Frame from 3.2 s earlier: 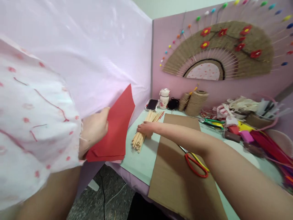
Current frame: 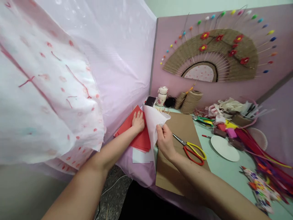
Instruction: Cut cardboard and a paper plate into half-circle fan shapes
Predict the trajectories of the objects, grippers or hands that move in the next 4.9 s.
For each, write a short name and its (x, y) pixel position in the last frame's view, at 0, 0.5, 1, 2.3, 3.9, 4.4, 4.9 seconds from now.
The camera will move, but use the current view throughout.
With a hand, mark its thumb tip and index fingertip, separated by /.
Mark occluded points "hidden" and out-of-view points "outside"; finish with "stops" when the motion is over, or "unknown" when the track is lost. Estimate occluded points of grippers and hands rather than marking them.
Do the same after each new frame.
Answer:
red paper sheets: (136, 132) (137, 130) (137, 129) (143, 133) hidden hidden hidden
mint green table cover sheet: (154, 122) (150, 124) (151, 124) (159, 119) (148, 153) stops
bundle of wooden skewers: (163, 111) (163, 111) (163, 111) (163, 111) (163, 111) (158, 125) (141, 123)
left hand: (146, 123)/(146, 119) (146, 117)/(144, 113) (123, 143)/(119, 140) (144, 141)/(144, 137) (143, 124)/(140, 121) (157, 119)/(155, 118) (138, 117)/(139, 114)
right hand: (157, 125)/(155, 129) (149, 128)/(150, 134) (151, 127)/(152, 133) (166, 117)/(164, 117) (170, 127)/(170, 124) (150, 121)/(152, 119) (134, 124)/(136, 122)

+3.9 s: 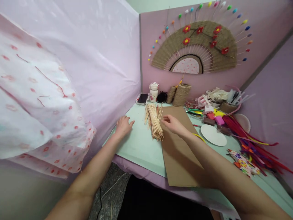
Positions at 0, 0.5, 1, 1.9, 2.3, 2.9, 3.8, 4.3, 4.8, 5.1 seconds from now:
bundle of wooden skewers: (154, 121) (147, 121) (129, 121) (126, 120) stops
red and yellow scissors: (200, 137) (200, 137) (200, 137) (190, 134) (189, 134) (202, 134) (205, 134) (203, 133) (205, 135) (205, 135)
brown cardboard sheet: (182, 150) (182, 150) (182, 150) (182, 150) (179, 146) (149, 136) (159, 158) (154, 141) (157, 145) (157, 145)
left hand: (134, 121)/(132, 118) (148, 115)/(146, 114) (130, 115)/(130, 111) (158, 127)/(158, 124) (165, 124)/(164, 123) (141, 121)/(140, 114) (153, 133)/(153, 129) (153, 122)/(151, 120) (162, 122)/(160, 118) (160, 123)/(160, 120)
right hand: (160, 121)/(160, 118) (142, 117)/(144, 116) (126, 122)/(128, 120) (197, 141)/(193, 137) (193, 138)/(191, 138) (211, 142)/(207, 139) (212, 142)/(208, 139) (208, 140)/(207, 140) (223, 118)/(225, 118) (211, 116)/(213, 113)

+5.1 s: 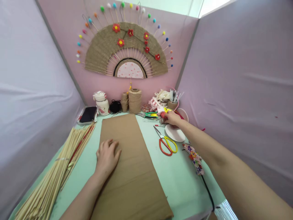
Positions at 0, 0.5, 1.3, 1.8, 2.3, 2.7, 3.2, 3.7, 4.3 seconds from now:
white half paper plate: (182, 115) (182, 115) (182, 115) (182, 115) (180, 116) (178, 117) (134, 150) (122, 145) (122, 137)
white half paper plate: hidden hidden hidden hidden hidden hidden hidden (136, 147) (157, 128)
pink ribbon bundle: (155, 105) (155, 105) (148, 103) (151, 102) stops
left hand: (117, 148)/(117, 143) (117, 148)/(117, 145) (117, 149)/(117, 145) (117, 148)/(117, 145) (117, 147)/(117, 144) (118, 148)/(118, 142) (121, 148)/(123, 147) (114, 142)/(114, 144) (105, 142)/(108, 141)
right hand: (165, 119)/(165, 115) (160, 106)/(160, 104) (148, 101)/(148, 102) (178, 107)/(179, 105) unknown

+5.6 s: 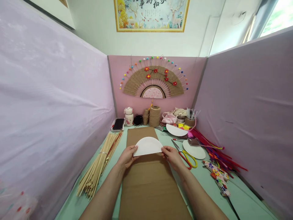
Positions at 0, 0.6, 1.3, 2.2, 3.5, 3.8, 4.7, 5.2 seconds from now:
bundle of wooden skewers: (101, 159) (101, 159) (101, 159) (101, 159) (101, 159) (101, 159) (106, 154) (106, 159)
round white paper plate: (194, 149) (194, 149) (188, 138) (149, 154) (148, 157) (148, 157) (150, 155) (151, 153)
white half paper plate: (148, 146) (163, 127) (170, 132) (170, 128) (107, 135) (98, 147) (96, 156) (96, 156)
left hand: (139, 145)/(141, 146) (138, 143)/(137, 146) (143, 145)/(142, 148) (140, 148)/(138, 142) (103, 143)/(100, 136) (92, 154)/(89, 144) (106, 171)/(110, 165) (143, 151)/(139, 143)
right hand: (160, 147)/(160, 149) (171, 130)/(171, 131) (188, 134)/(188, 136) (174, 129)/(176, 127) (148, 141)/(147, 134) (148, 154)/(145, 149) (162, 158)/(161, 156) (162, 154)/(162, 150)

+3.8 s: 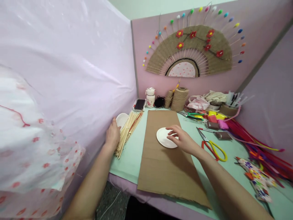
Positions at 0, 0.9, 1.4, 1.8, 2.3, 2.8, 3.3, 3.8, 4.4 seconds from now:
round white paper plate: (168, 137) (169, 136) (171, 135) (178, 135) (178, 133) (180, 141) (179, 152) (183, 152) (183, 157)
white half paper plate: (122, 120) (121, 127) stops
left hand: (118, 125)/(115, 117) (129, 141)/(132, 137) (162, 132)/(159, 124) (172, 131)/(173, 132) (171, 132)/(173, 132) (172, 137)/(174, 137) (169, 146)/(170, 140) (171, 159)/(178, 157) (171, 164)/(174, 161)
right hand: (169, 134)/(166, 130) (183, 141)/(182, 139) (183, 138)/(183, 134) (187, 135)/(189, 129) (240, 134)/(237, 136) (230, 157)/(231, 141) (198, 161)/(192, 155) (198, 164)/(195, 155) (196, 169)/(194, 165)

